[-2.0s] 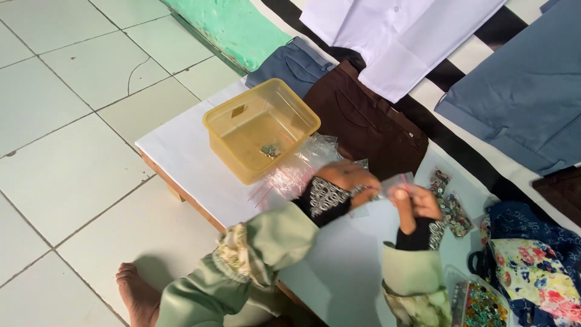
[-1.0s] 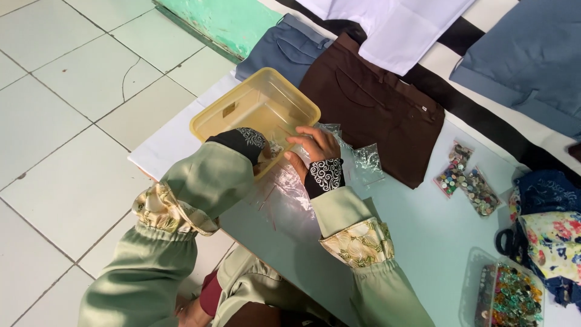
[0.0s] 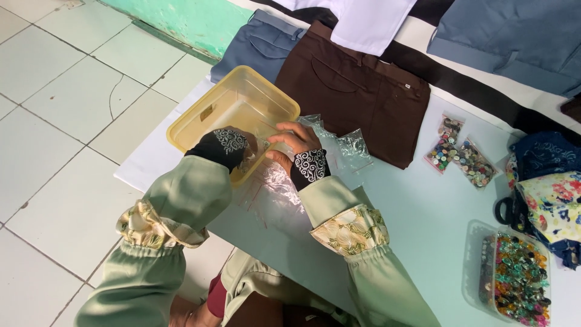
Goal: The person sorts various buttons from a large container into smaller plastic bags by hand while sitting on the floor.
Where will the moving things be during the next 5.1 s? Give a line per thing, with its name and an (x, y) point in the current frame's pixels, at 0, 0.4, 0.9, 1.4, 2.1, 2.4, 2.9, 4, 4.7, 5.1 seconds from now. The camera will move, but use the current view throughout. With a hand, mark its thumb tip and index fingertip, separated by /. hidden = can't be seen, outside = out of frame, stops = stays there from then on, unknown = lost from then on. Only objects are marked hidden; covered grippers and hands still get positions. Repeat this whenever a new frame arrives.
yellow plastic container: (233, 123) (233, 123) (234, 124) (236, 115) (406, 191) stops
left hand: (229, 159)/(228, 153) (249, 141)/(249, 133) (244, 128)/(242, 123) (249, 171)/(244, 152) (354, 243)/(369, 213) (490, 296)/(485, 266) (466, 245)/(468, 246) (504, 259)/(512, 254) (456, 276)/(462, 272) (474, 278)/(474, 272)
right hand: (266, 152)/(269, 140) (265, 153)/(267, 141) (263, 154)/(267, 141) (273, 178)/(279, 146) (384, 264)/(394, 240) (517, 326)/(531, 312) (485, 262)/(486, 257) (487, 258)/(492, 262) (481, 274)/(487, 276) (471, 266)/(489, 298)

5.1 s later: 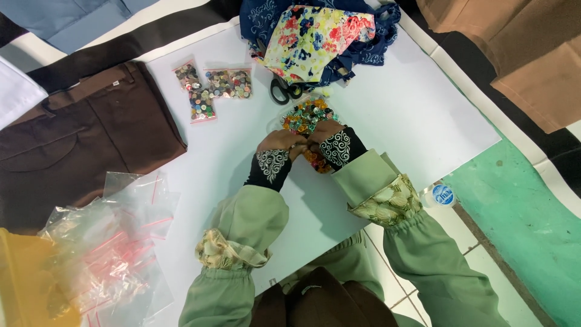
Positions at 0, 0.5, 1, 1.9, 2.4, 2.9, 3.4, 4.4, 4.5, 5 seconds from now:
bunch of teal buttons: hidden hidden (209, 184) (215, 177) (226, 184) stops
left hand: (306, 147)/(304, 142) (233, 178)/(226, 174) (230, 192)/(224, 176) (234, 185)/(219, 176) (250, 168)/(240, 149) (311, 114)/(304, 129) (314, 126)/(314, 118) (331, 157)/(322, 142) (334, 152)/(323, 141) (325, 131)/(321, 129)
right hand: (302, 139)/(329, 144) (243, 184)/(242, 178) (238, 184)/(230, 173) (231, 192)/(223, 178) (297, 128)/(293, 124) (319, 135)/(314, 127) (325, 136)/(318, 127) (341, 166)/(338, 159) (341, 161)/(338, 156) (346, 134)/(344, 128)

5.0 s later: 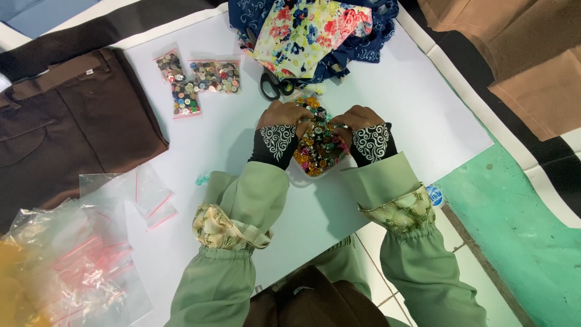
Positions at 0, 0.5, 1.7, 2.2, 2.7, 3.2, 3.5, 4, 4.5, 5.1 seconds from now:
bunch of teal buttons: (203, 179) (203, 179) (203, 179) (203, 179) (203, 179) (180, 192) (168, 185) (175, 179) (191, 184) (188, 183)
left hand: (312, 122)/(308, 120) (315, 135)/(317, 135) (315, 112)/(311, 100) (293, 109)/(291, 101) (208, 164)/(202, 152) (198, 196)/(193, 185) (208, 198)/(206, 195) (207, 201)/(193, 185) stops
right hand: (334, 124)/(332, 118) (332, 118)/(328, 116) (319, 140)/(323, 130) (319, 111)/(324, 118) (256, 177)/(257, 166) (213, 182)/(211, 178) (211, 183)/(207, 178) (216, 177)/(210, 170) (221, 180)/(221, 171) (221, 179)/(211, 178)

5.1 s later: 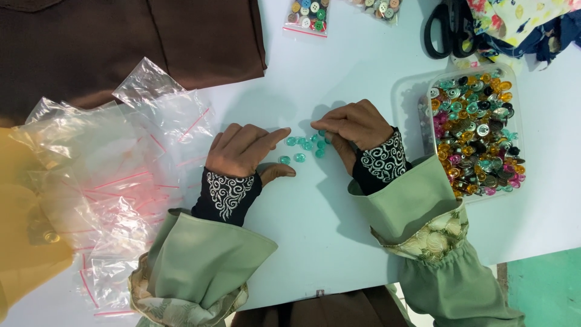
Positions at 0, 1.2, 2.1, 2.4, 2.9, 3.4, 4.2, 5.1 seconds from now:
empty clear zip bag with red seal: hidden hidden hidden hidden hidden hidden (202, 156) (220, 150)
left hand: (296, 162)/(287, 129) (298, 162)/(290, 130) (297, 164)/(289, 131) (296, 164)/(289, 132) (297, 165)/(289, 132) (300, 164)/(285, 132) (200, 113)/(185, 92) (211, 108)/(198, 107)
right hand: (323, 131)/(313, 125) (327, 136)/(320, 129) (320, 143)/(314, 135) (318, 143)/(314, 136) (309, 152)/(308, 146) (364, 121)/(344, 111) (322, 137)/(314, 123) (328, 134)/(322, 123)

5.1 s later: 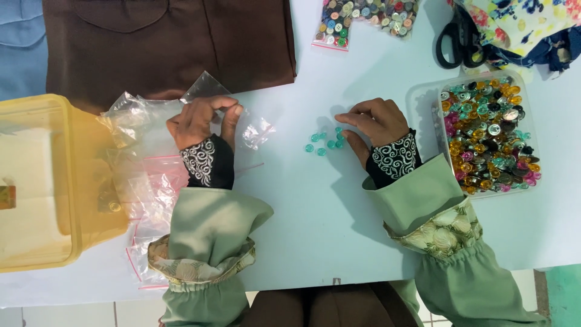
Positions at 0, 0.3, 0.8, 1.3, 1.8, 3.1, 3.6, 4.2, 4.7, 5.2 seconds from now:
empty clear zip bag with red seal: (251, 136) (296, 140) (320, 142) (321, 145) (317, 142) (314, 146) (307, 133) (305, 125) (310, 130) (306, 139)
left hand: (246, 103)/(236, 102) (285, 130)/(269, 124) (309, 139)/(310, 130) (314, 151)/(312, 144) (314, 159)/(309, 152) (311, 160)/(316, 153) (290, 134)/(270, 102) (293, 126)/(279, 112) (303, 132)/(288, 120) (323, 133)/(314, 116)
right hand: (344, 128)/(337, 117) (318, 163)/(323, 126) (337, 146)/(341, 133) (327, 152)/(335, 130) (328, 148)/(332, 136) (318, 173)/(316, 147) (337, 132)/(340, 133) (330, 152)/(338, 114) (336, 141)/(332, 131) (318, 181)/(310, 128)

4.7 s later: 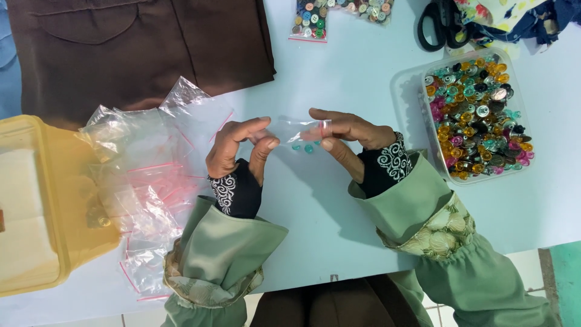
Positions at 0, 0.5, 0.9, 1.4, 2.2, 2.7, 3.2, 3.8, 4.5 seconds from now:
empty clear zip bag with red seal: (292, 131) (289, 140) (287, 149) (285, 148) (268, 137) (270, 139) stops
left hand: (285, 133)/(267, 122) (306, 133)/(295, 116) (289, 125)/(292, 124) (291, 127)/(291, 121) (294, 148)/(267, 110) (294, 145)/(265, 113) (296, 144)/(269, 112) (294, 147)/(268, 114) (297, 151)/(272, 117)
right hand: (320, 140)/(315, 129) (305, 182)/(293, 128) (300, 186)/(295, 133) (322, 193)/(294, 139) (338, 137)/(331, 127) (334, 130)/(326, 116) (331, 122)/(325, 121) (317, 133)/(317, 134) (310, 141)/(302, 134)

